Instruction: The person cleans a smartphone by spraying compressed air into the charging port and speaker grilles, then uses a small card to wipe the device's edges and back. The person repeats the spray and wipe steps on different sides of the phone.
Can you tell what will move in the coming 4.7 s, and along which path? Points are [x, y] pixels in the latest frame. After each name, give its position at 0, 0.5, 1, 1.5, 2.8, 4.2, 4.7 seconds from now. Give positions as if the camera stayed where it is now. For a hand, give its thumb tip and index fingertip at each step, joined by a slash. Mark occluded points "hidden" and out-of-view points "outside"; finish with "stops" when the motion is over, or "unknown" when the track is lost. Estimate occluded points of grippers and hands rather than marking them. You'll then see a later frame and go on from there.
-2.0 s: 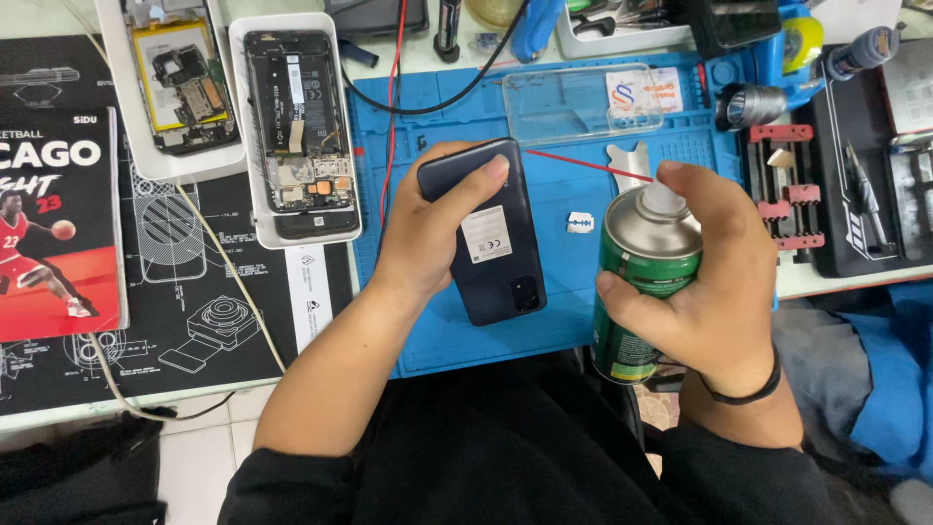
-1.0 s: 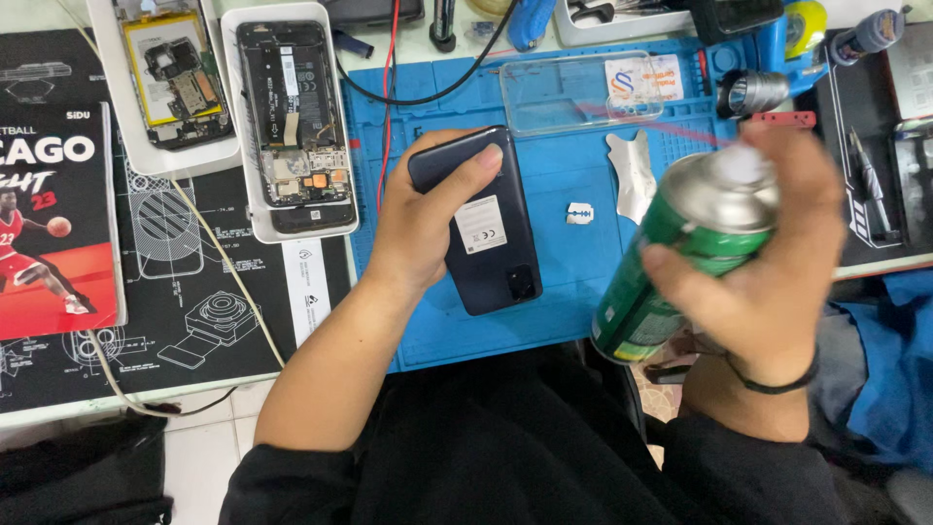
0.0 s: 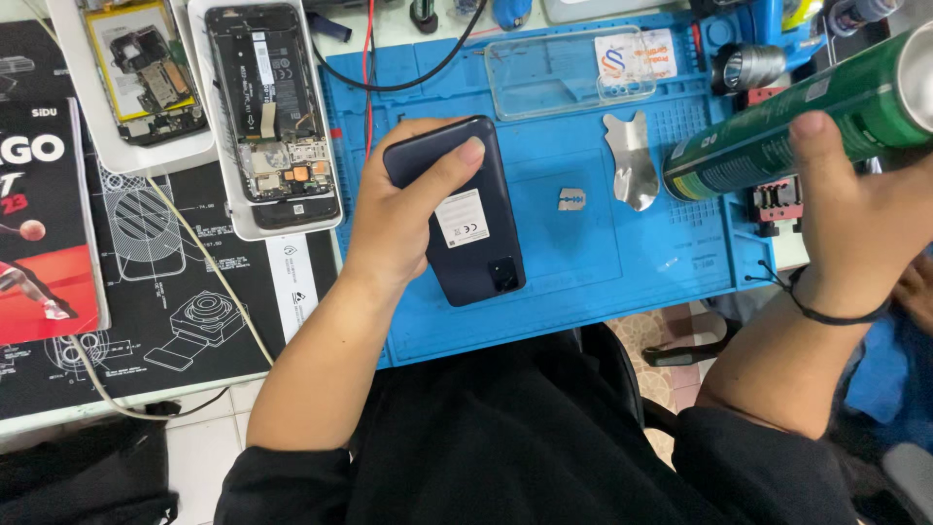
small razor blade: [573, 198] [573, 177] [574, 155] [527, 141] [520, 151] [526, 162] [526, 152]
left hand: [475, 150]/[470, 131] [480, 159]/[475, 138] [483, 165]/[481, 141] [492, 164]/[486, 137] [501, 179]/[498, 151] [499, 190]/[499, 159] [499, 185]/[496, 151]
right hand: [810, 141]/[871, 91] [569, 204]/[556, 173] [574, 164]/[579, 149] [524, 154]/[534, 142] [519, 161]/[532, 160] [527, 172]/[535, 170] [528, 164]/[546, 161]

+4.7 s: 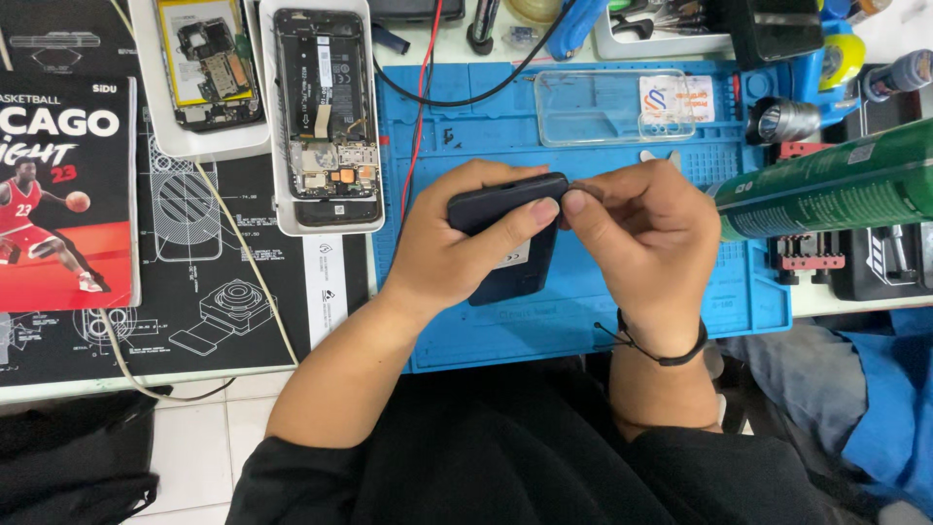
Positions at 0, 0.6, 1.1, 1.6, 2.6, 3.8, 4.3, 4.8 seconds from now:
dark blue smartphone: [509, 233] [488, 215] [491, 214] [491, 217] [488, 223] stops
small razor blade: [574, 187] [556, 166] [552, 173] [552, 177] [554, 191] stops
left hand: [544, 216]/[544, 182] [525, 190]/[521, 157] [527, 199]/[524, 165] [526, 200]/[522, 169] [528, 220]/[529, 182] [525, 210]/[524, 179] stops
right hand: [573, 198]/[591, 197] [553, 180]/[570, 161] [553, 179]/[570, 173] [552, 183]/[567, 178] [552, 200]/[566, 195] [549, 198]/[569, 193] stops

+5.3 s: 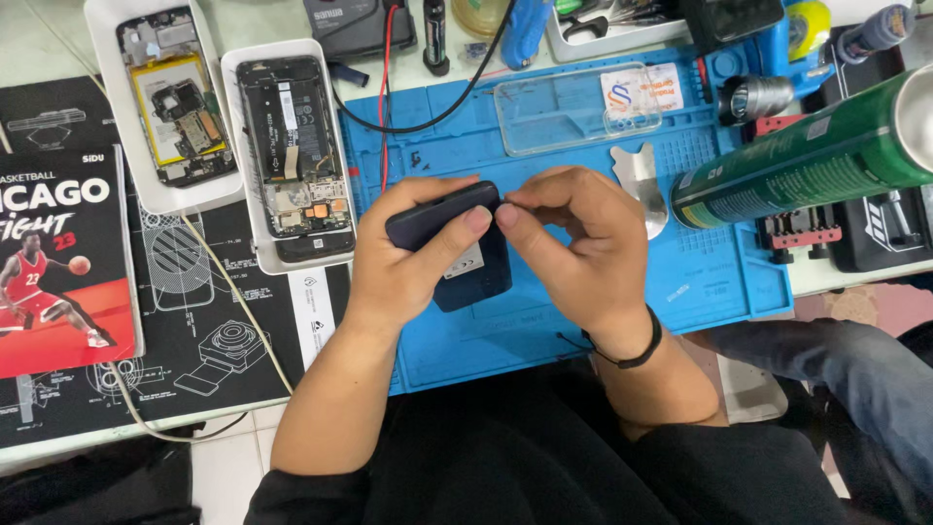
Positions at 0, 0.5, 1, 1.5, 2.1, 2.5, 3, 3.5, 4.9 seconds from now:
small razor blade: [504, 201] [530, 197] [505, 197] [504, 198] [505, 197] [503, 198] [506, 200] [511, 204] [505, 208]
right hand: [504, 215]/[519, 202] [521, 212]/[539, 200] [502, 206]/[518, 197] [501, 208]/[519, 198] [502, 204]/[520, 199] stops

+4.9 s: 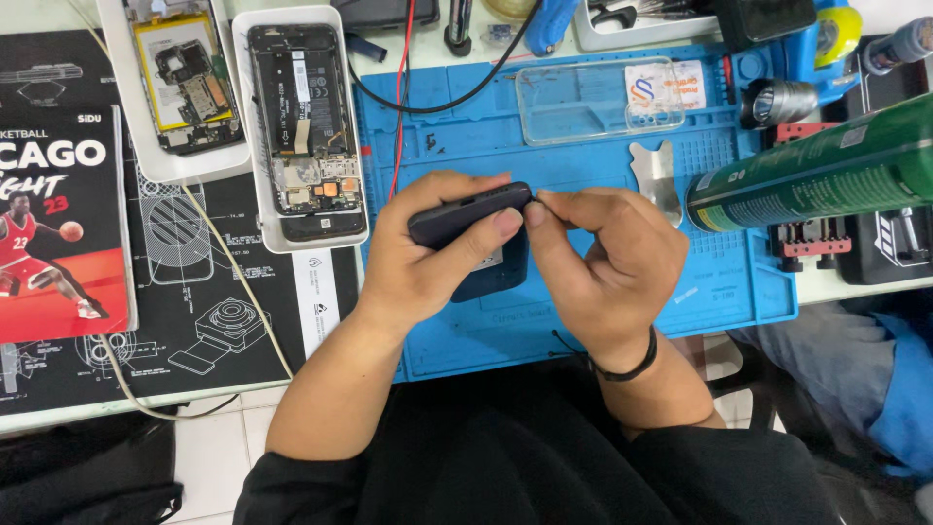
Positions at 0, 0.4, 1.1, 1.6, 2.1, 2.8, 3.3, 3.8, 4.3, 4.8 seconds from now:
dark blue smartphone: [472, 235] [472, 236] [476, 229] [480, 234] [482, 252] [481, 244] [475, 243] [474, 208] [483, 214] [481, 240]
small razor blade: [535, 200] [534, 202] [539, 203] [543, 208] [548, 209] [547, 201] [541, 199] [536, 175] [539, 188] [547, 201]
left hand: [509, 224]/[504, 192] [511, 228]/[507, 195] [518, 232]/[511, 188] [521, 236]/[515, 190] [514, 236]/[515, 202] [520, 235]/[518, 199] [509, 228]/[507, 195] [512, 206]/[506, 175] [523, 221]/[519, 177] [515, 226]/[515, 191]
right hand: [532, 205]/[554, 199] [532, 207]/[554, 202] [534, 208]/[554, 206] [535, 215]/[558, 205] [546, 222]/[560, 213] [545, 214]/[561, 206] [535, 211]/[551, 203] [529, 184]/[549, 178] [530, 194]/[549, 191] [529, 210]/[554, 195]

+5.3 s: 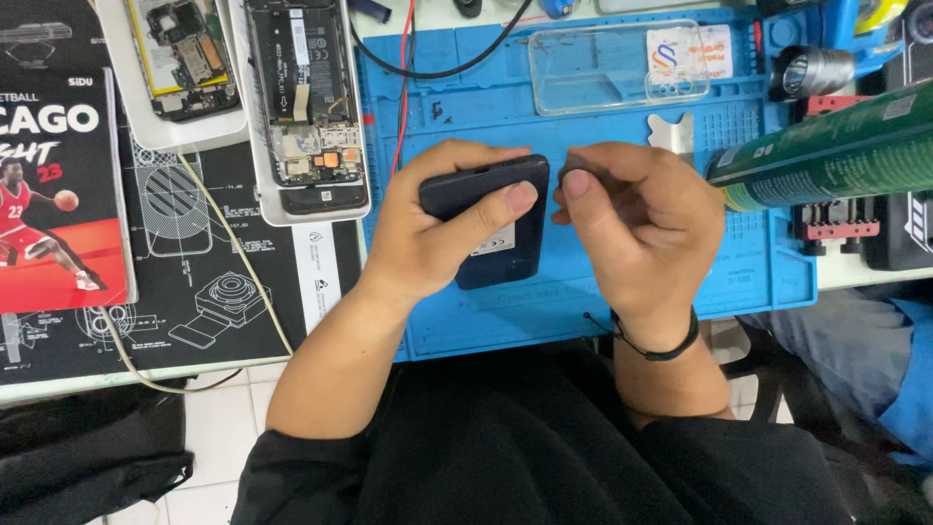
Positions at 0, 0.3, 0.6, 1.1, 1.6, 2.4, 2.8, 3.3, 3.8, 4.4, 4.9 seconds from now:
small razor blade: [573, 169] [569, 170] [597, 178] [573, 169] [547, 174] [547, 172] [548, 173] [559, 176] [568, 172] [549, 178] [552, 184]
left hand: [525, 201]/[523, 163] [519, 199]/[516, 164] [517, 198]/[515, 164] [516, 200]/[514, 164] [521, 206]/[515, 164] [523, 202]/[517, 158] [525, 207]/[519, 160] [532, 213]/[530, 164] [505, 190]/[503, 157] [511, 203]/[510, 166] [529, 218]/[524, 168]
right hand: [568, 178]/[582, 151] [580, 178]/[601, 164] [588, 185]/[603, 167] [567, 189]/[593, 144] [549, 185]/[568, 163] [544, 179]/[564, 163] [545, 180]/[556, 165] [559, 180]/[574, 173] [565, 182]/[570, 162] [548, 185]/[561, 166] [552, 187]/[565, 181]

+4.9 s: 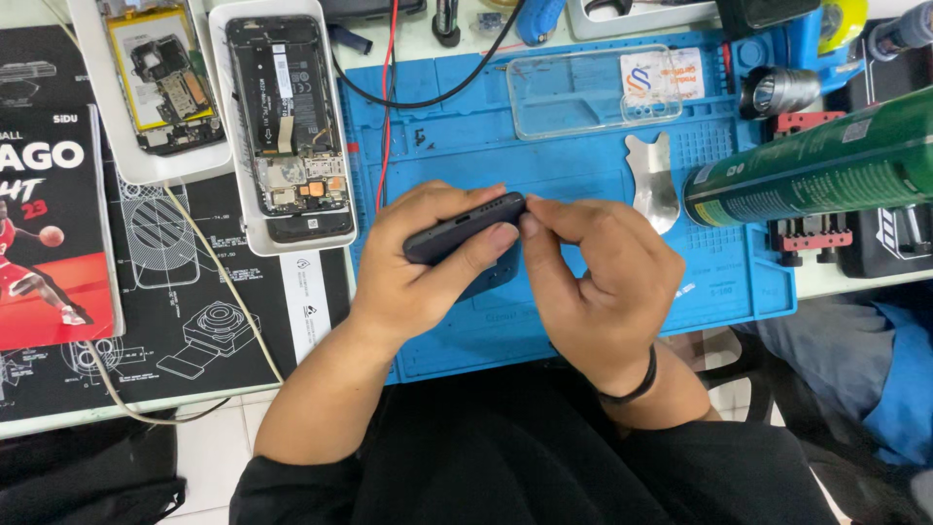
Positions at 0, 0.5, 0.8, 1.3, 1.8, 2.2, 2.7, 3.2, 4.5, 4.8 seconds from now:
small razor blade: [526, 210] [526, 206] [525, 203] [531, 202] [557, 193] [562, 221] [524, 219] [523, 217] [516, 215] [514, 200]
left hand: [507, 242]/[500, 195] [506, 239]/[501, 196] [505, 237]/[499, 194] [496, 231]/[493, 198] [488, 224]/[488, 191] [478, 226]/[479, 190] [489, 237]/[485, 196] [493, 234]/[489, 195] [495, 243]/[489, 203] [494, 223]/[487, 183]
right hand: [527, 213]/[539, 207] [529, 210]/[539, 201] [522, 205]/[532, 197] [527, 217]/[534, 196] [561, 204]/[568, 178] [556, 226]/[571, 212] [524, 226]/[544, 214] [528, 222]/[546, 221] [514, 223]/[533, 225] [513, 208]/[532, 206]

